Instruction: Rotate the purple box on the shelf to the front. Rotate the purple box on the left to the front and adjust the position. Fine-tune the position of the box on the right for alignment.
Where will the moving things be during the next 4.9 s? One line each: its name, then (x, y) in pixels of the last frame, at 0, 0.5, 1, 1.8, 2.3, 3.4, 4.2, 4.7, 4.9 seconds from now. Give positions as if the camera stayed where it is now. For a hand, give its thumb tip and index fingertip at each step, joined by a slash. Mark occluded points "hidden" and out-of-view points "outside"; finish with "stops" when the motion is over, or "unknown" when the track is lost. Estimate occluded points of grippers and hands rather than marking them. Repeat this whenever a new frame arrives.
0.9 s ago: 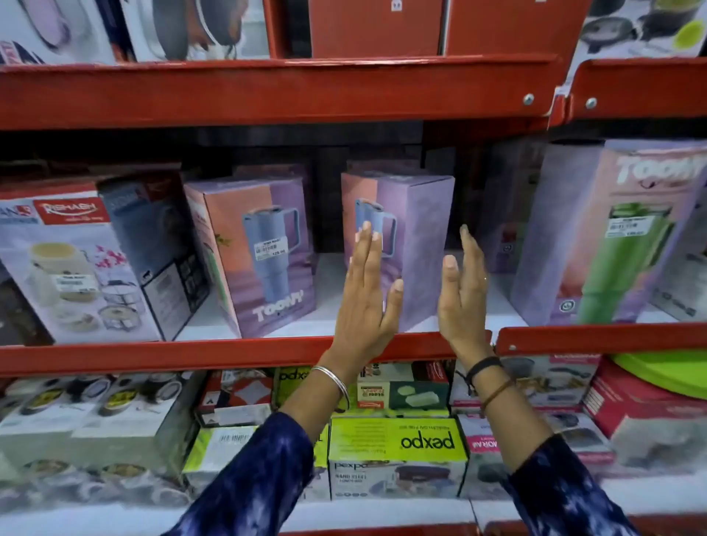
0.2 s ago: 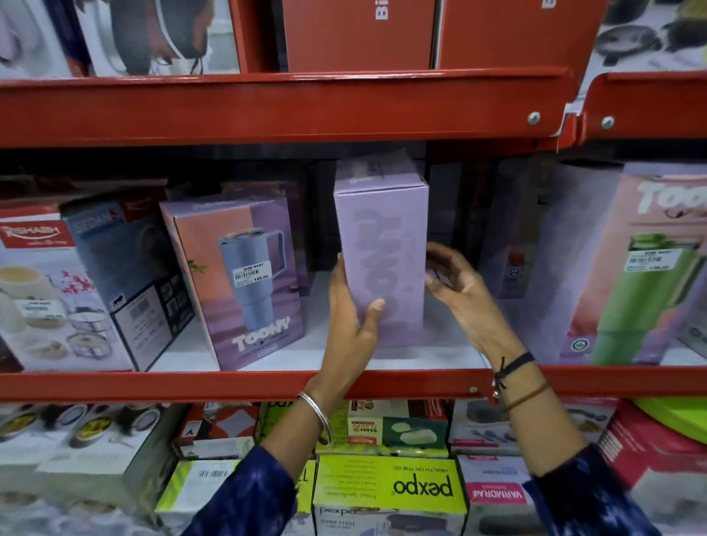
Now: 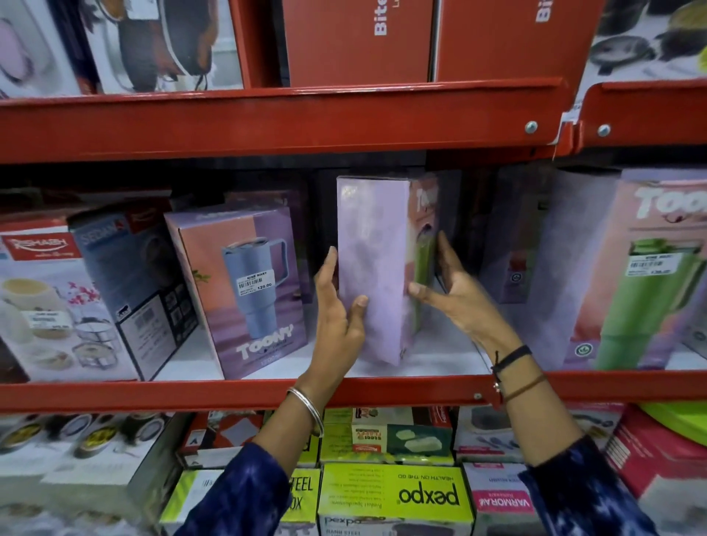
purple Toony tumbler box: (387, 265) (390, 269) (392, 280) stops
purple Toony tumbler box: (240, 290) (240, 290) (240, 290) (240, 290) (229, 285) (238, 273) (240, 284) (226, 297) (221, 299)
left hand: (366, 289)/(338, 245) (363, 291)/(337, 250) (346, 302)/(327, 259) (141, 286)/(181, 269) (113, 279)/(196, 267) (100, 283)/(180, 258) (123, 305)/(181, 273) (80, 336)/(156, 290) (68, 344)/(152, 296)
right hand: (407, 289)/(436, 234) (426, 278)/(441, 244) (437, 300)/(446, 284) (202, 310)/(254, 282) (231, 312)/(251, 285) (267, 306)/(286, 264) (296, 300)/(294, 294) (291, 320)/(286, 312) (286, 325)/(284, 318)

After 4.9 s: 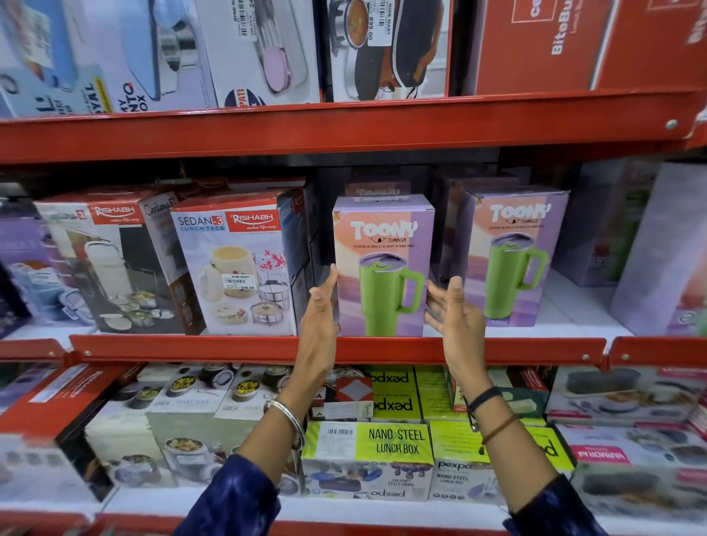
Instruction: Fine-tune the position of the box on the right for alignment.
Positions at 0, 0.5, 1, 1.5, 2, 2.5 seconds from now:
purple Toony tumbler box: (510, 257) (510, 257) (510, 257) (515, 260) (536, 267) (554, 264)
left hand: (322, 286)/(336, 260) (453, 278)/(437, 242) (479, 272)/(460, 254) (495, 267)/(466, 252) (517, 292)/(476, 266) (519, 276)/(480, 244)
right hand: (453, 283)/(426, 284) (548, 280)/(516, 267) (600, 255)/(561, 254) (606, 267)/(552, 263) (628, 286)/(566, 274) (619, 273)/(600, 248)

